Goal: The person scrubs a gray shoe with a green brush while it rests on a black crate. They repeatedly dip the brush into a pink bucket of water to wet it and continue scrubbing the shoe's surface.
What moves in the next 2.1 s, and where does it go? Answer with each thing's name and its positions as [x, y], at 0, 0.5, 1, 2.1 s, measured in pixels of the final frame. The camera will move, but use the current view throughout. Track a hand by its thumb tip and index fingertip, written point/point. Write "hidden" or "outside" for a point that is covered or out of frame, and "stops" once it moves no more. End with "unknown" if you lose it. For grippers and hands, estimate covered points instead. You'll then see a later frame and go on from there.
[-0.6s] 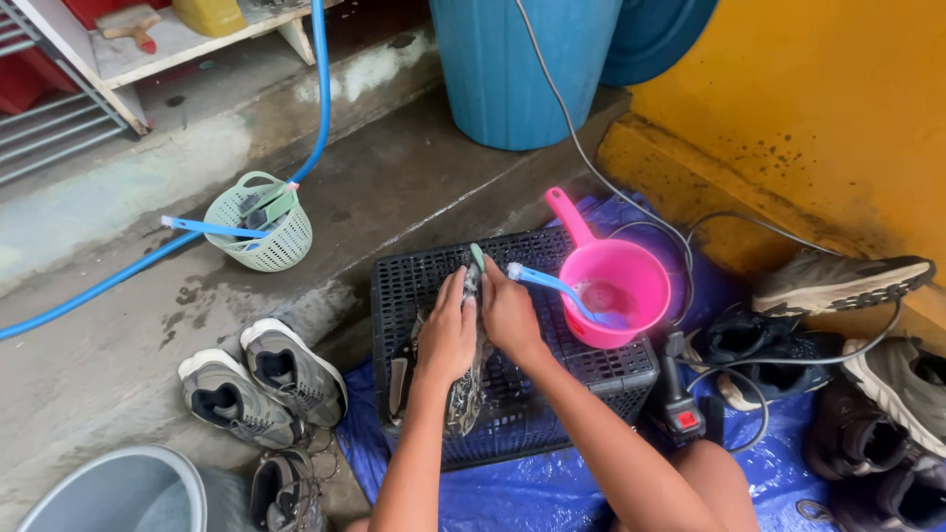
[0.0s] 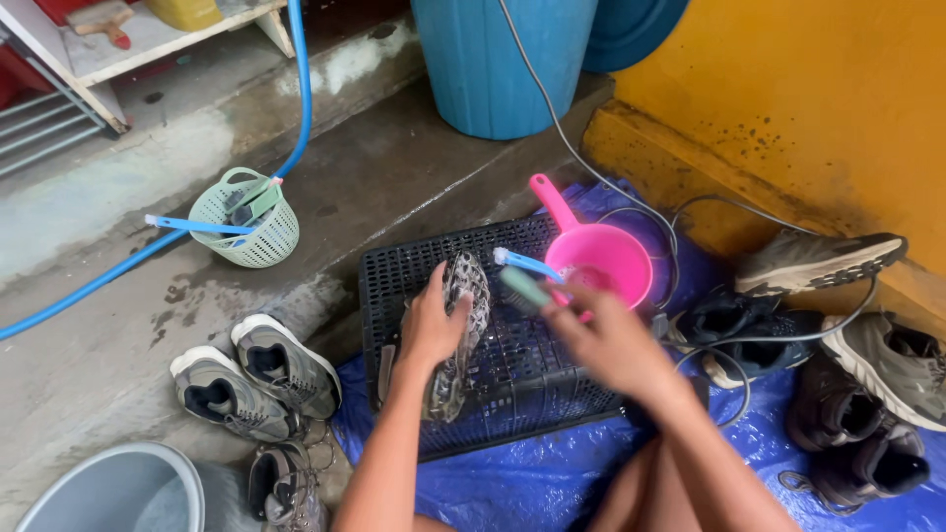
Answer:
green scrub brush: [528, 288] [503, 293] [480, 297] [510, 231]
soapy gray shoe: [452, 338] [459, 333] [448, 343] [431, 340]
left hand: [467, 299]/[445, 265] [476, 295]/[467, 267] [461, 289]/[460, 267] [437, 278]/[413, 266]
right hand: [548, 309]/[534, 284] [576, 294]/[582, 286] [494, 323]/[490, 284] [514, 268]/[511, 229]

